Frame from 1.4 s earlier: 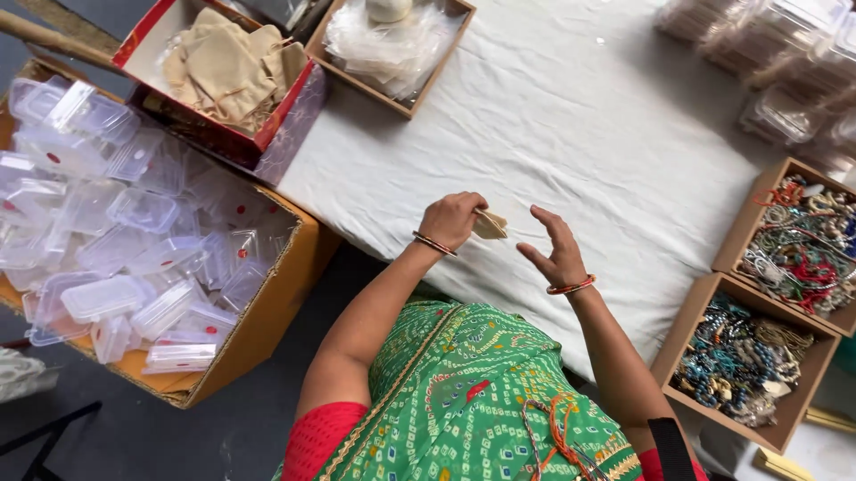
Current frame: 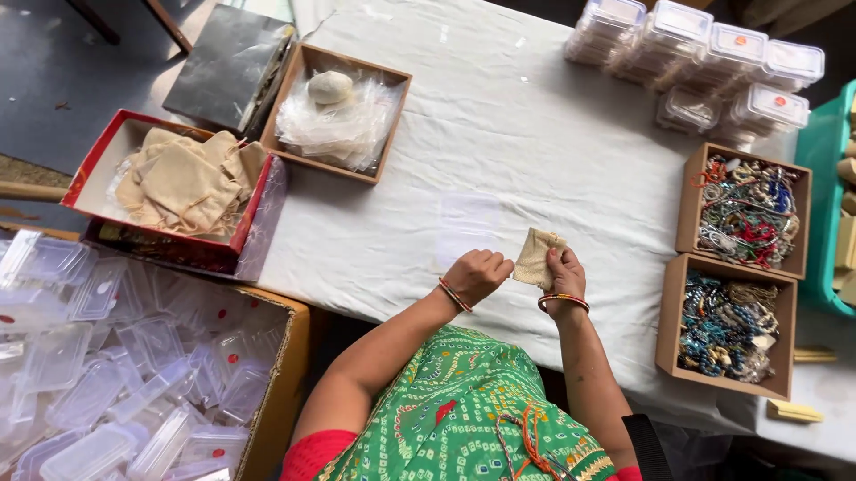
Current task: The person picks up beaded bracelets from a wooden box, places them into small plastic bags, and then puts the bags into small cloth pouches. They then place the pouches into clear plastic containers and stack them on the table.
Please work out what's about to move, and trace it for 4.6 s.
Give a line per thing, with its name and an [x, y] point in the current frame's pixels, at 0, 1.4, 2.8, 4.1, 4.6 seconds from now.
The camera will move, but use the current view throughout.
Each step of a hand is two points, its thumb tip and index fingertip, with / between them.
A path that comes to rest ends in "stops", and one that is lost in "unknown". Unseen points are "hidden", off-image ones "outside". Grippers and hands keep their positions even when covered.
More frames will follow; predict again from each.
beige cloth pouch: [536, 258] [511, 253] hidden hidden hidden
clear plastic container with lid: [468, 230] [515, 242] [532, 268] [806, 89] [810, 84]
left hand: [504, 270]/[500, 265] [478, 273]/[488, 262] [519, 280]/[528, 253] [522, 251]/[527, 235] [523, 249]/[534, 226]
right hand: [553, 249]/[547, 242] [512, 278]/[507, 261] [540, 282]/[549, 249] [829, 107]/[830, 95] [820, 220]/[832, 207]

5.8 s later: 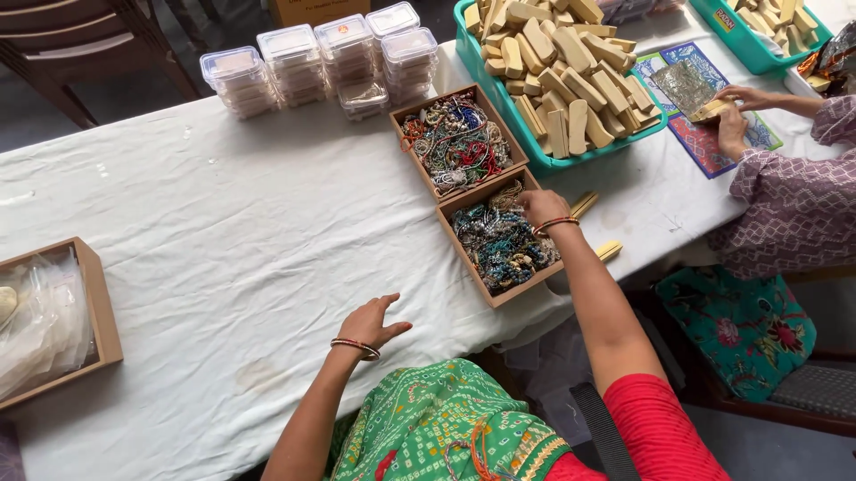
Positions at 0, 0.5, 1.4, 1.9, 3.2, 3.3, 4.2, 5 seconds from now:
beaded bracelet: hidden [512, 194] [422, 248] [315, 305] [261, 380] [281, 395] [267, 368] [266, 371]
left hand: [408, 327]/[394, 295] [422, 316]/[410, 283] [430, 266]/[413, 233] [279, 280]/[295, 301] [234, 356]/[240, 348] [244, 357]/[249, 356] [261, 361]/[267, 368] [262, 339]/[282, 354]
right hand: [520, 213]/[516, 202] [522, 200]/[520, 202] [434, 249]/[427, 244] [325, 315]/[323, 302] [262, 362]/[260, 351] [268, 368]/[266, 357] [273, 343]/[269, 335] [251, 375]/[249, 360]

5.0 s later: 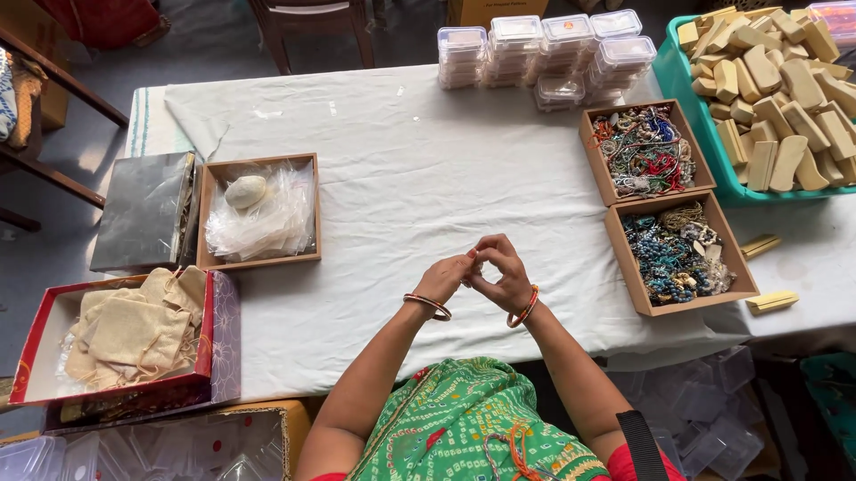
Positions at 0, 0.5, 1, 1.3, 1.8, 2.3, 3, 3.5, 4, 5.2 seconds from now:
beaded bracelet: [469, 278] [477, 259] [482, 255] [463, 245] [471, 275] [431, 294] [481, 286] [499, 296] stops
left hand: [468, 252]/[470, 274] [492, 266]/[485, 260] [483, 255]/[479, 260] [472, 245]/[472, 246] [460, 270]/[465, 278] [408, 261]/[391, 257] [330, 195]/[323, 183] [300, 181]/[292, 172] [323, 167]/[305, 159] [455, 215]/[470, 210]
right hand: [467, 274]/[471, 261] [492, 264]/[483, 247] [494, 245]/[484, 241] [480, 259]/[478, 256] [467, 262]/[457, 248] [436, 277]/[422, 277] [490, 275]/[480, 270] [508, 286]/[498, 280] [511, 291]/[500, 284] [514, 285]/[504, 278]

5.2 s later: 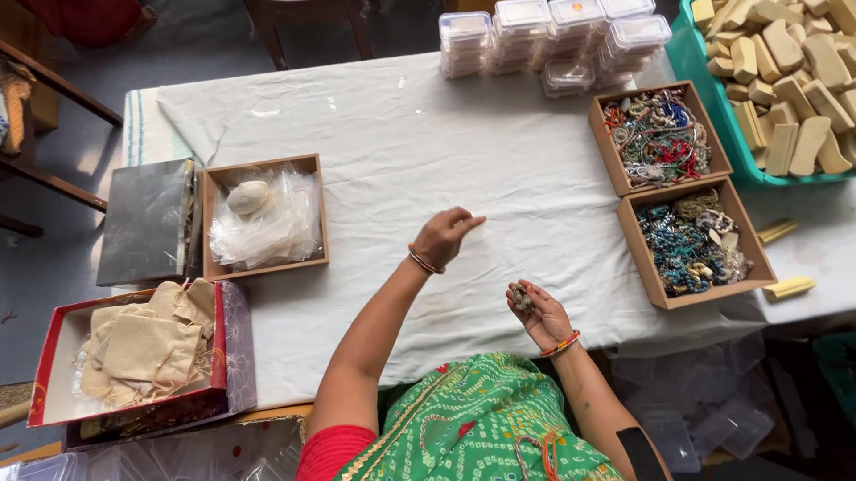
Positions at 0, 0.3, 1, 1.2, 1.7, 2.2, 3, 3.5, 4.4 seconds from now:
beaded bracelet: [520, 301] [538, 288] [545, 270] [529, 260] [523, 258] [517, 256] [524, 243] [533, 257] [570, 251]
small clear plastic bag: [479, 240] [492, 249] [498, 255] [503, 250] [523, 258] [549, 243] [567, 231] [579, 253] [616, 219]
left hand: [468, 224]/[483, 219] [494, 283]/[491, 280] [529, 272]/[528, 263] [526, 263]/[525, 254] [462, 270]/[457, 249] [508, 236]/[519, 237] [528, 249]/[531, 231] [535, 246]/[540, 241] [578, 256]/[568, 243]
right hand: [530, 288]/[519, 281] [547, 276]/[536, 270] [560, 253]/[538, 259] [542, 280]/[548, 246] [537, 245]/[542, 240] [585, 217]/[584, 190] [611, 229]/[613, 200] [628, 236]/[623, 231] [598, 236]/[598, 227]

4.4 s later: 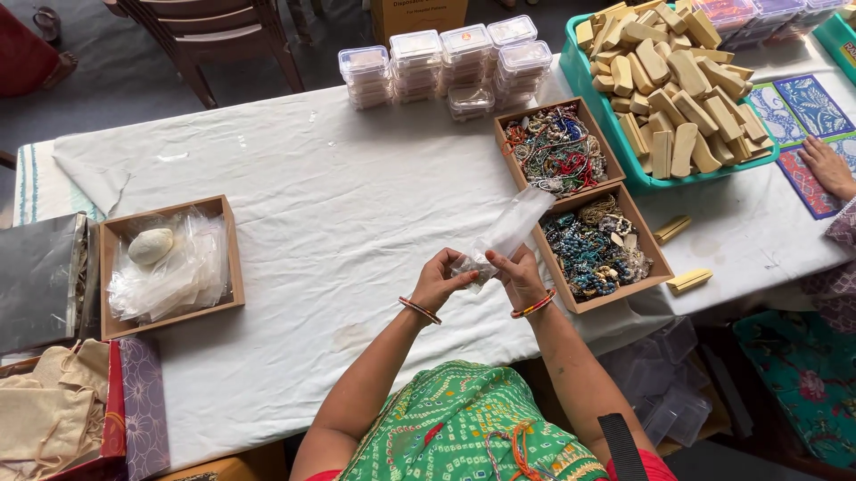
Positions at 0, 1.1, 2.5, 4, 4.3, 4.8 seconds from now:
small clear plastic bag: [506, 235] [479, 280] [484, 247] [497, 261] [462, 274] [413, 275]
left hand: [475, 274]/[469, 262] [466, 259]/[467, 256] [476, 258]/[476, 253] [494, 261]/[490, 257] [448, 273]/[447, 273] outside
right hand: [490, 252]/[492, 244] [474, 287]/[469, 263] [496, 259]/[495, 228] [509, 269]/[501, 253] [466, 284]/[460, 265] [409, 269]/[409, 270]

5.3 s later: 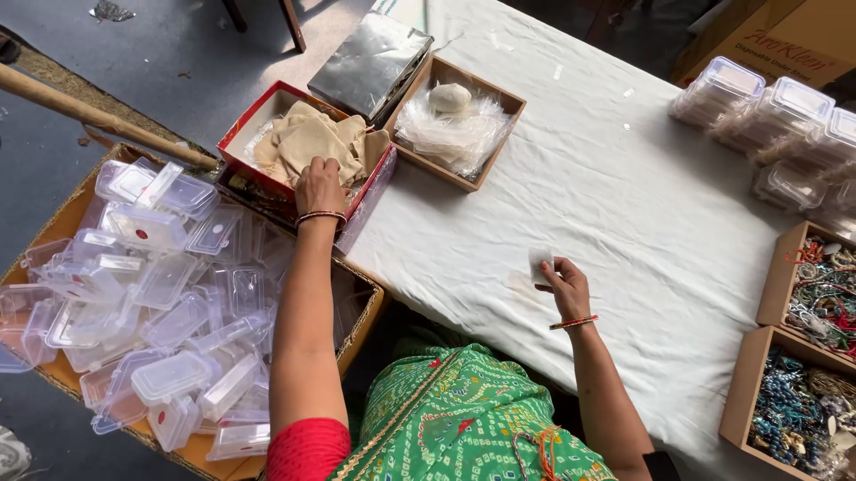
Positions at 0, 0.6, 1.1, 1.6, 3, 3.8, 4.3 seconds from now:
small clear plastic bag: [542, 265] [557, 273] [626, 309] [687, 340] [688, 343] hidden hidden
beige cloth pouch: [310, 140] [577, 253] [667, 280] [669, 290] [688, 308] [684, 313] [668, 318]
left hand: [347, 187]/[335, 168] [574, 242]/[575, 239] [674, 265]/[671, 270] [663, 315]/[688, 310] [670, 327]/[669, 320] [650, 330]/[683, 311] [652, 332]/[678, 326]
right hand: [546, 262]/[542, 261] [560, 284]/[567, 277] [662, 322]/[670, 326] [679, 346]/[679, 335] [685, 347]/[694, 346] [675, 368]/[676, 361] [694, 362]/[692, 343]

